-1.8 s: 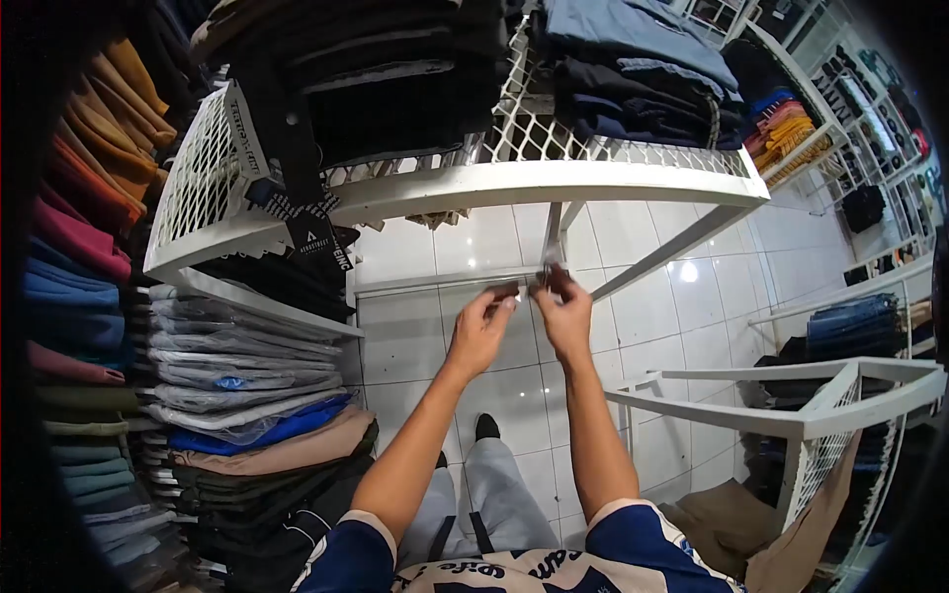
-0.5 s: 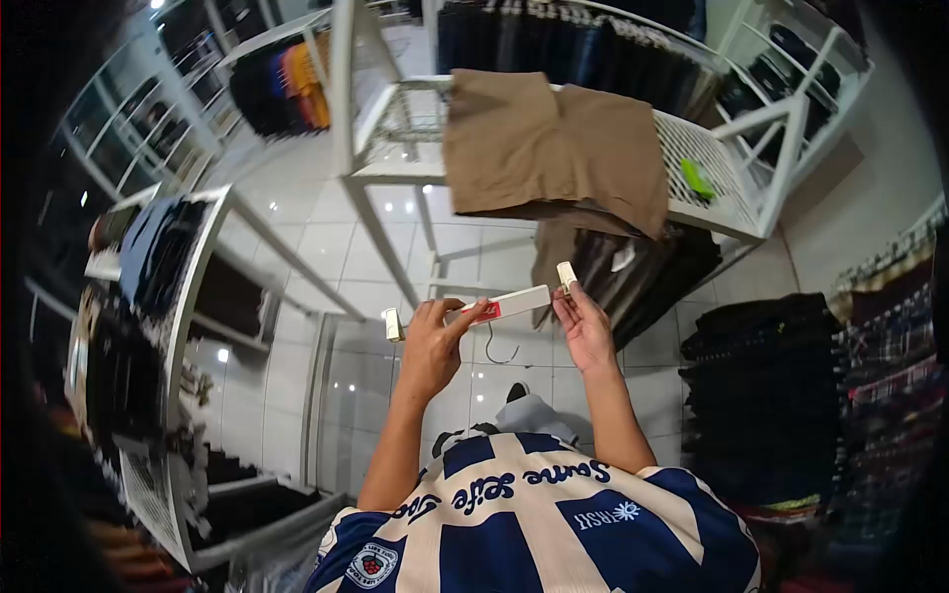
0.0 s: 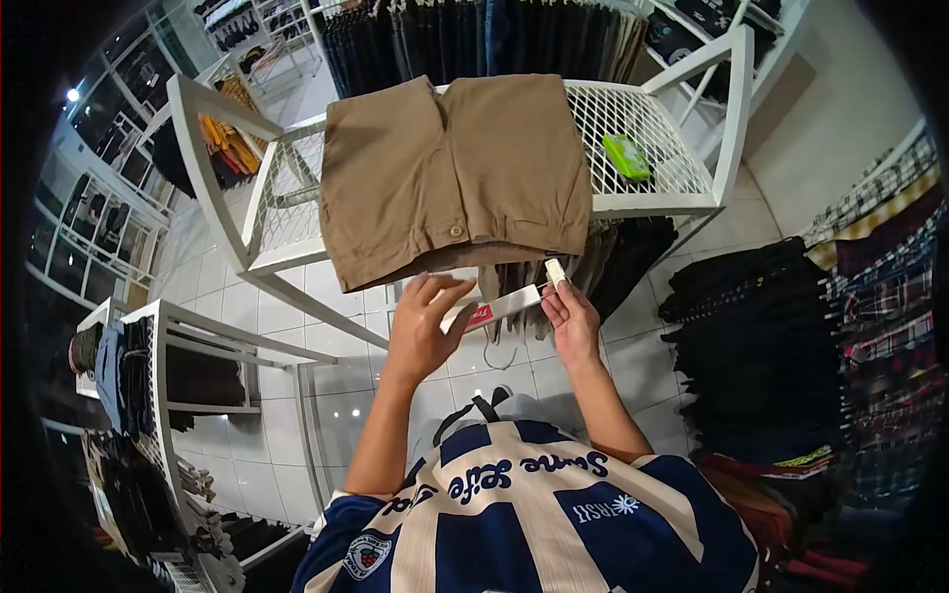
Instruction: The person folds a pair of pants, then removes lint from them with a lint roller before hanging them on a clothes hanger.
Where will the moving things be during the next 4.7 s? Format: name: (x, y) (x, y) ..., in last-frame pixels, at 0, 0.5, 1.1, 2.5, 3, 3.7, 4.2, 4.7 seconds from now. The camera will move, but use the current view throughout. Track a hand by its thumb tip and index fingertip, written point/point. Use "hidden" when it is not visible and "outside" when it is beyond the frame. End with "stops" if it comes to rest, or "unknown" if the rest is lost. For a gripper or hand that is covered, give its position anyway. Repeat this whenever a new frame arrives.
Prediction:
white clip hanger with red label: (482, 313) (474, 292) (485, 284) (478, 299) (478, 300) (493, 281) (484, 279) (468, 289)
left hand: (467, 311)/(473, 281) (503, 245)/(523, 227) (518, 244)/(535, 233) (523, 263)/(542, 234) (525, 261)/(545, 246) (526, 260)/(541, 247) (492, 268)/(502, 250) (377, 305)/(392, 306)
right hand: (563, 284)/(557, 282) (561, 283)/(555, 280) (560, 281)/(557, 277) (567, 281)/(563, 279) (568, 278)/(563, 276) (564, 260)/(559, 260) (565, 256)/(560, 255) (571, 263)/(563, 262)

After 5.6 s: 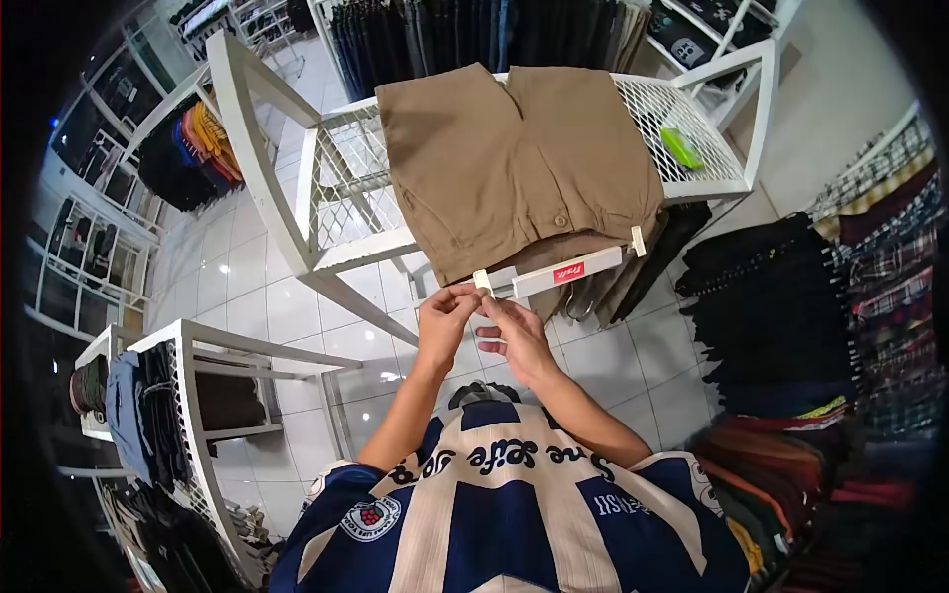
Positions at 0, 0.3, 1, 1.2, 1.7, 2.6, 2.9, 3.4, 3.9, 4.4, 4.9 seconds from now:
white clip hanger with red label: (565, 274) (565, 274) (566, 275) (568, 272) (576, 265) (714, 437) (630, 446) (547, 364) (514, 242) (523, 214) (547, 211)
brown shorts: (519, 170) (519, 170) (520, 171) (518, 171) (519, 174) (621, 362) (617, 424) (521, 347) (496, 279) (519, 266) (527, 265)
left hand: (478, 296)/(478, 288) (445, 278)/(457, 286) (467, 273)/(467, 272) (469, 276)/(469, 276) (479, 282)/(484, 285) (647, 471)/(638, 452) (629, 464)/(621, 456) (551, 372)/(544, 370) (511, 266)/(507, 252) (513, 214)/(512, 200) (535, 206)/(537, 196)
right hand: (486, 302)/(476, 308) (489, 303)/(484, 300) (487, 301)/(488, 302) (489, 298)/(488, 300) (522, 276)/(518, 268) (659, 479)/(668, 460) (613, 494)/(613, 475) (556, 449)/(566, 403) (532, 301)/(538, 279) (530, 241)/(536, 218) (548, 241)/(561, 217)

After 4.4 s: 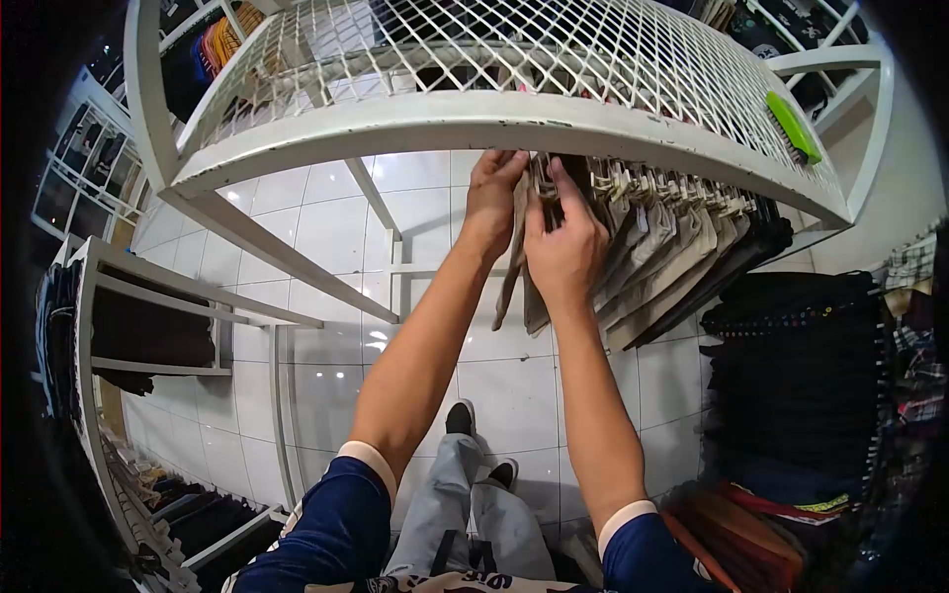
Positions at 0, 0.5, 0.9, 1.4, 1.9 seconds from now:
white clip hanger with red label: (537, 154) (577, 163) (582, 142) hidden hidden
brown shorts: (519, 245) (532, 246) (550, 254) (532, 250) (532, 250)
left hand: (521, 153)/(525, 133) (560, 154)/(566, 143) (565, 196)/(558, 174) (496, 385)/(513, 375) (252, 576)/(260, 539)
right hand: (537, 198)/(556, 162) (569, 209)/(599, 174) (567, 253)/(581, 233) (550, 413)/(556, 396) (300, 534)/(286, 514)

